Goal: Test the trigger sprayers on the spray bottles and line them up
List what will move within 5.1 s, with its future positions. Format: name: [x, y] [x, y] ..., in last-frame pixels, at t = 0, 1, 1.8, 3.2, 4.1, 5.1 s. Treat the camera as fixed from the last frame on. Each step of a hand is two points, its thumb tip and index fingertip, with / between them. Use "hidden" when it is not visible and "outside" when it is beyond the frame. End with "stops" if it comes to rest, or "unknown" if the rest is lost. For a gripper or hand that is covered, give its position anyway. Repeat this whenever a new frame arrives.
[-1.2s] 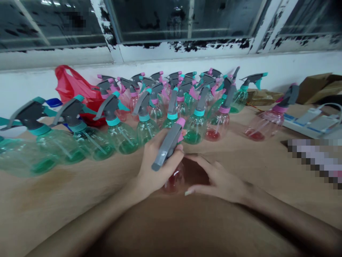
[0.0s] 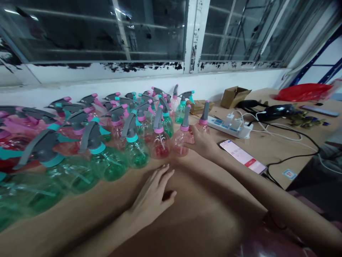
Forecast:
pink spray bottle with grey trigger head: [203, 126] [202, 128] [177, 180] outside outside outside
left hand: [171, 191]/[174, 172] [190, 181]/[190, 167] [173, 197]/[163, 161] [30, 251]/[56, 218] [24, 246]/[38, 226] [31, 243]/[30, 248]
right hand: [182, 142]/[186, 131] [198, 131]/[204, 119] [171, 206]/[173, 177] [109, 253]/[102, 211] [110, 246]/[102, 213] [108, 243]/[101, 214]

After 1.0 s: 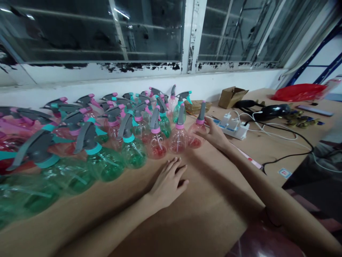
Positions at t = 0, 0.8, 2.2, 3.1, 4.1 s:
pink spray bottle with grey trigger head: [199, 128] [173, 180] outside outside outside
left hand: [187, 181]/[188, 167] [169, 197]/[159, 161] [23, 253]/[51, 219] [17, 248]/[31, 228] [24, 245]/[24, 250]
right hand: [195, 131]/[201, 119] [166, 206]/[170, 178] [105, 254]/[99, 212] [106, 247]/[99, 214] [104, 244]/[97, 215]

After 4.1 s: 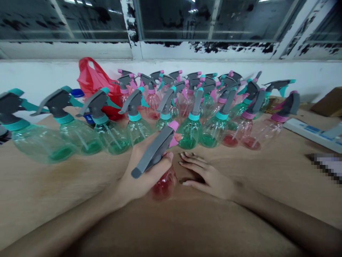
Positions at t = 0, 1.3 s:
left hand: [170, 155]/[170, 158] [164, 157]/[166, 158]

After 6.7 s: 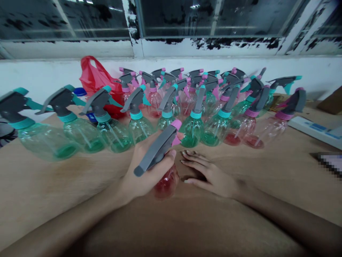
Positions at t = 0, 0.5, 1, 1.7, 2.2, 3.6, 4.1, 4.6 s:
pink spray bottle with grey trigger head: hidden hidden [161, 165] [164, 162] [207, 160] [299, 120] [304, 126] [304, 126]
right hand: [189, 184]/[181, 162] [189, 183]/[181, 162] [189, 184]/[181, 162] [188, 184]/[181, 161] [217, 205]/[209, 157] [298, 129]/[299, 117] [319, 140]/[328, 119] [144, 185]/[132, 165]

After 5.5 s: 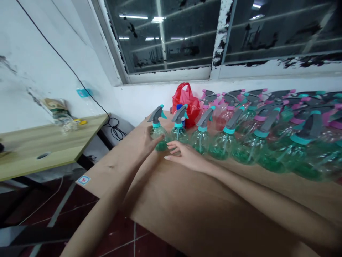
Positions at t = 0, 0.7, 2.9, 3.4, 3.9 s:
green spray bottle with grey trigger head: [158, 131] [198, 164] [280, 175] [279, 173] [277, 170]
left hand: [159, 131]/[155, 126] [211, 175]/[192, 158] [291, 170]/[309, 158] unknown
right hand: [166, 158]/[166, 145] [200, 195]/[202, 152] [287, 202]/[270, 182] stops

